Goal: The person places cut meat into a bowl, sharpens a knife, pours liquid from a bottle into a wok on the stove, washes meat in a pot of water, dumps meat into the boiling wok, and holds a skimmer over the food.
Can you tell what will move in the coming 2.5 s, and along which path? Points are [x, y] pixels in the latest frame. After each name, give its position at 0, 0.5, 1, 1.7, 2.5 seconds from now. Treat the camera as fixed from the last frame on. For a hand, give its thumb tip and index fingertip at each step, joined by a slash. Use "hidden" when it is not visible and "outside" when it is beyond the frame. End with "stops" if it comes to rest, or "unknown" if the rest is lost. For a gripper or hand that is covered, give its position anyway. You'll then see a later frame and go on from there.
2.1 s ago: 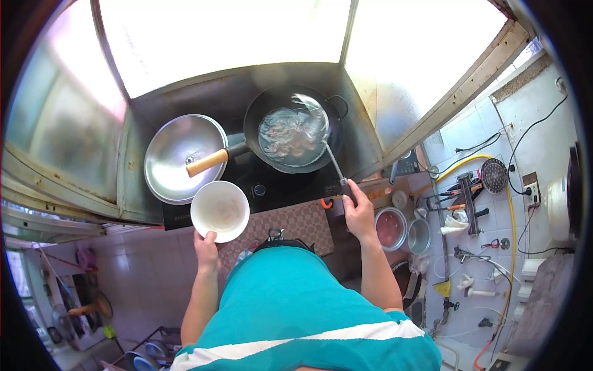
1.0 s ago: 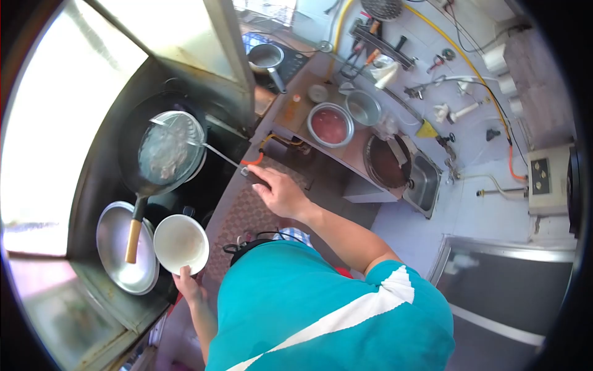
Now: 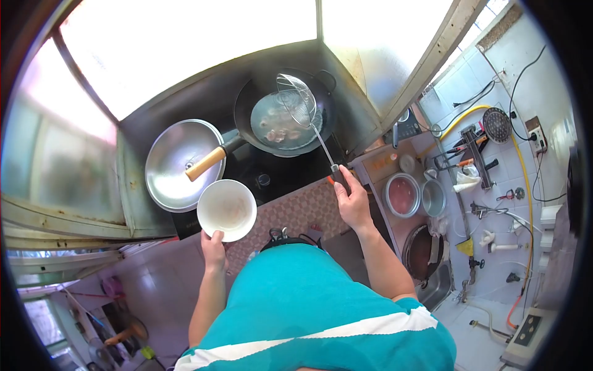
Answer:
white bowl: [226, 211] [226, 212] [227, 210] [233, 206] [242, 206]
long-handled wire skimmer: [312, 125] [309, 125] [312, 123] [320, 124] [330, 125]
left hand: [220, 231]/[214, 218] [221, 233]/[215, 220] [223, 230]/[218, 219] [227, 225]/[221, 215] [235, 226]/[229, 216]

